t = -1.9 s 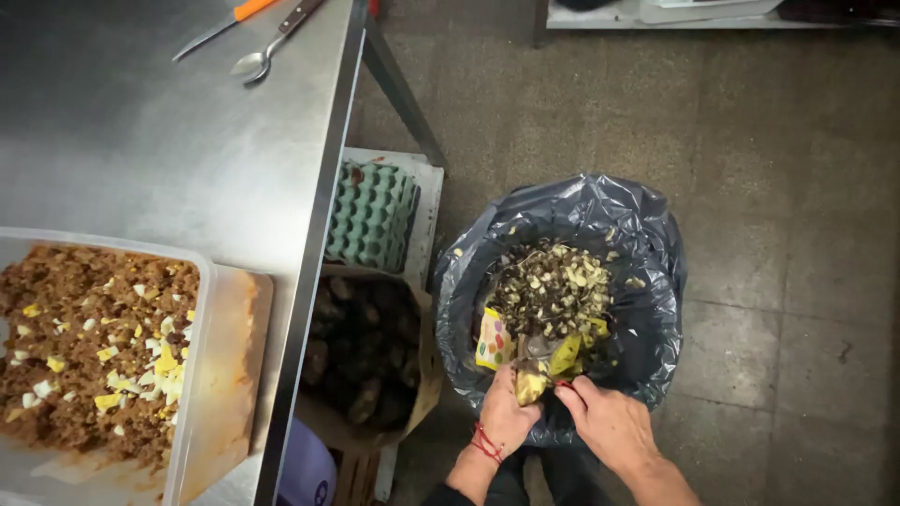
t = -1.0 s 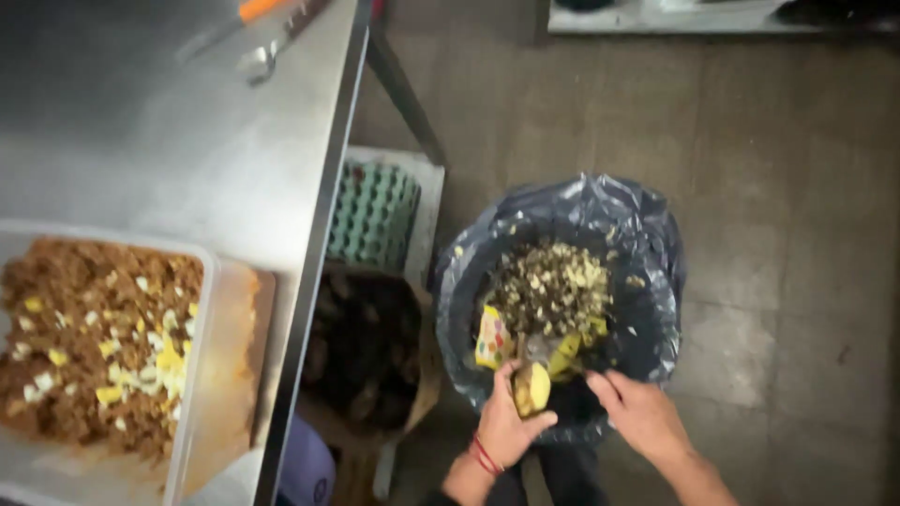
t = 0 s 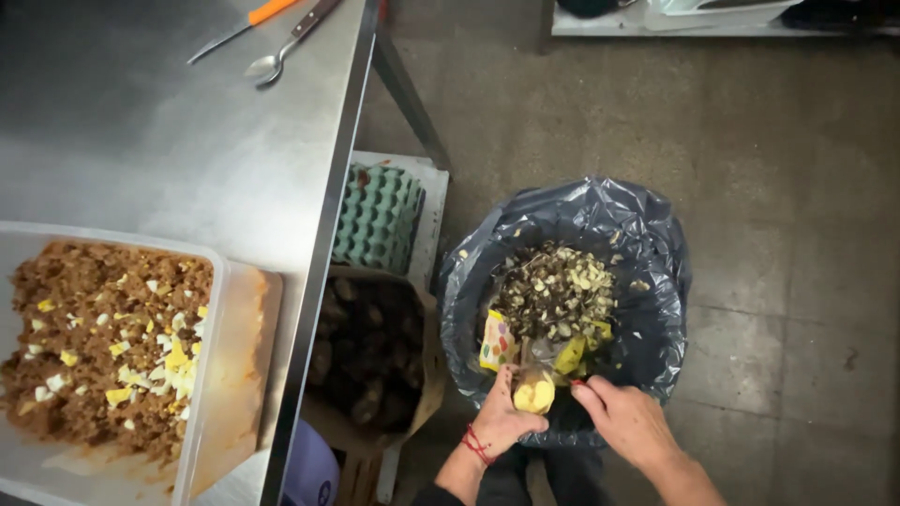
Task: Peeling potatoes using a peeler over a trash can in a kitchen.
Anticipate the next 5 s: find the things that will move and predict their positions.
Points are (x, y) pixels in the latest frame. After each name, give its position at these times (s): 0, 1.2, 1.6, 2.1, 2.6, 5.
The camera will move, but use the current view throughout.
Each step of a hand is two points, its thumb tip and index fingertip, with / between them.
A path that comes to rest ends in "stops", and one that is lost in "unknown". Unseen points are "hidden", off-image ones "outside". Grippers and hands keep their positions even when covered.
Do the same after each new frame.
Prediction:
small potato: (533, 392) (537, 378) (541, 394) (541, 401) (542, 399) outside
red-handled peeling knife: (575, 382) (566, 389) (586, 367) (587, 378) (595, 383) hidden
left hand: (546, 423)/(533, 373) (548, 407)/(540, 354) (548, 422)/(546, 374) (553, 426)/(545, 372) (555, 424)/(544, 375) outside

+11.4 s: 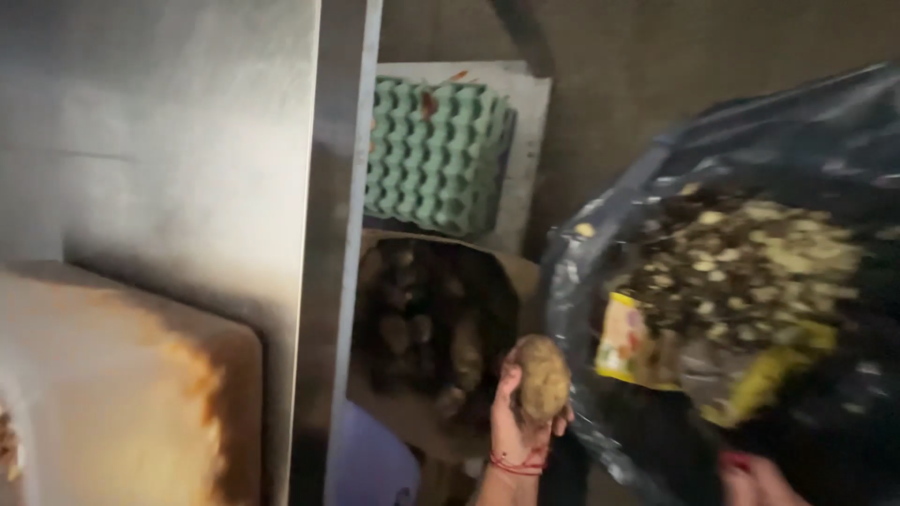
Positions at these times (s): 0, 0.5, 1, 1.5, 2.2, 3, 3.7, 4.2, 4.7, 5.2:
large potato: (539, 379) (658, 420) (672, 438) (664, 447) (683, 454) (667, 452) (666, 464) (653, 455) (657, 451) (652, 443)
red-handled peeling knife: (733, 458) (739, 415) (754, 427) (760, 458) (754, 488) outside (739, 449) (760, 449) (723, 460) (731, 462)
left hand: (507, 365)/(532, 344) (619, 394)/(656, 390) (639, 400)/(665, 413) (637, 406)/(639, 408) (622, 422)/(674, 411) (628, 416)/(686, 425) (636, 436)/(659, 410) (621, 416)/(672, 425) (624, 417)/(664, 422) (619, 411)/(657, 410)
right hand: (727, 463)/(726, 457) (740, 439)/(759, 443) (759, 450)/(769, 454) (764, 472)/(757, 464) outside outside (756, 478)/(759, 481) (743, 473)/(760, 481) (729, 483)/(741, 484) (724, 482)/(746, 486)

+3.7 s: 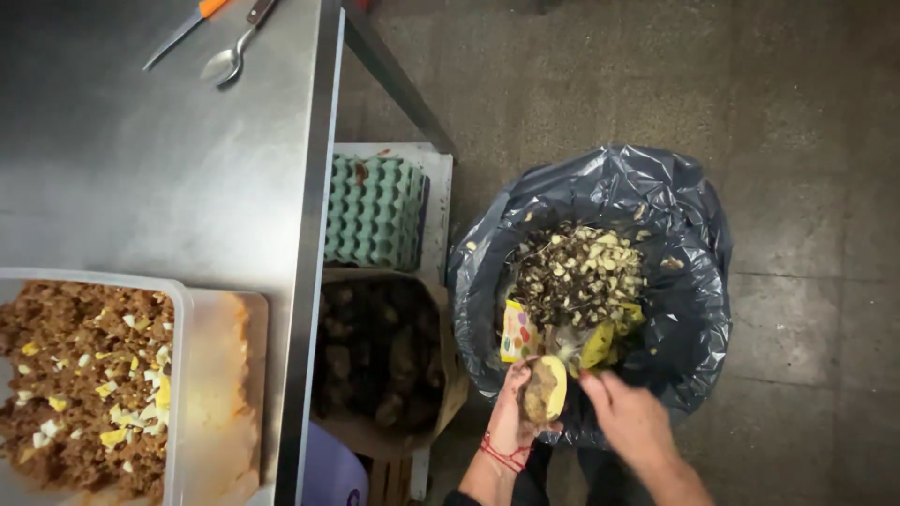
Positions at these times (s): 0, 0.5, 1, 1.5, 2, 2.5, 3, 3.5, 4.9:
red-handled peeling knife: (585, 372) (597, 370) (577, 382) (578, 377) (589, 372) (577, 381) (579, 378) (585, 373) (592, 389)
right hand: (593, 385)/(600, 393) (588, 386)/(601, 394) (579, 393)/(590, 398) (572, 388)/(589, 393) (588, 387)/(604, 397) (577, 393)/(598, 403) (592, 383)/(608, 393) (596, 383)/(596, 391) (590, 404)/(605, 413)

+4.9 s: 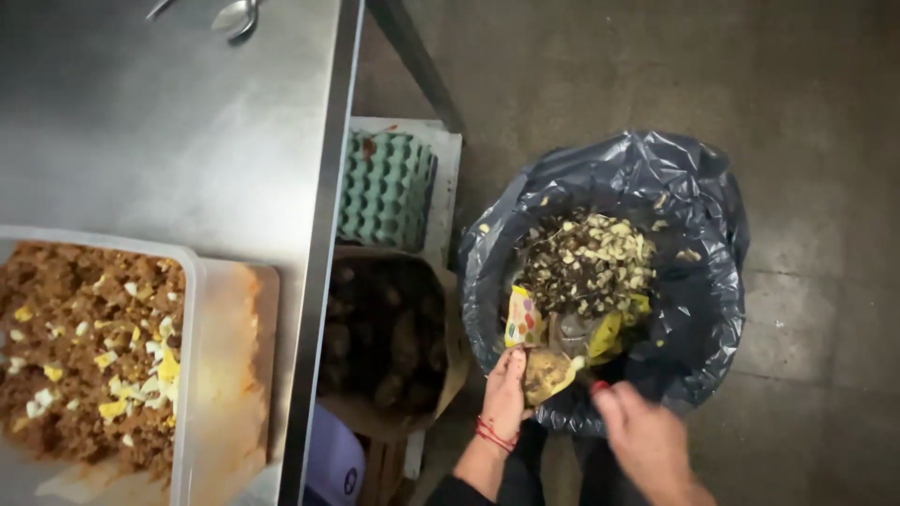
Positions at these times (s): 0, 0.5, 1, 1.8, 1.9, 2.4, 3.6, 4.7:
large potato: (546, 375) (542, 375) (537, 368) (538, 374) (544, 375) (555, 370) (561, 386) (549, 389)
red-handled peeling knife: (596, 385) (578, 384) (561, 385) (605, 386) (583, 398) (587, 371) (600, 364) (598, 384)
left hand: (523, 356)/(540, 355) (513, 363)/(524, 355) (514, 364)/(513, 350) (551, 394)/(531, 354) (564, 405)/(540, 357) (570, 398)/(538, 354) (570, 404)/(553, 367) (532, 350)/(536, 356)
right hand: (595, 400)/(608, 409) (588, 386)/(601, 397) (571, 388)/(582, 394) (609, 393)/(610, 399) (591, 404)/(604, 408) (597, 375)/(611, 384) (615, 369)/(603, 367) (603, 397)/(614, 404)

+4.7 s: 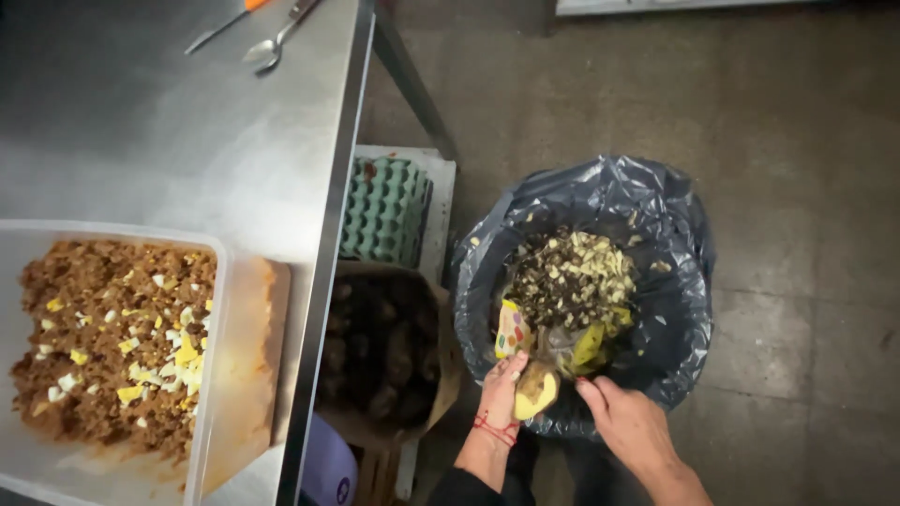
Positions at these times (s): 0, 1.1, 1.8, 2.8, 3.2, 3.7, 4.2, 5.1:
red-handled peeling knife: (579, 379) (570, 401) (598, 369) (571, 373) (577, 376) (575, 376) (566, 394) (571, 383)
left hand: (520, 352)/(524, 359) (519, 355)/(539, 358) (517, 359)/(531, 356) (505, 355)/(534, 347) (504, 358)/(532, 349) (500, 354)/(532, 355) (499, 354)/(531, 358) (545, 416)/(544, 364)

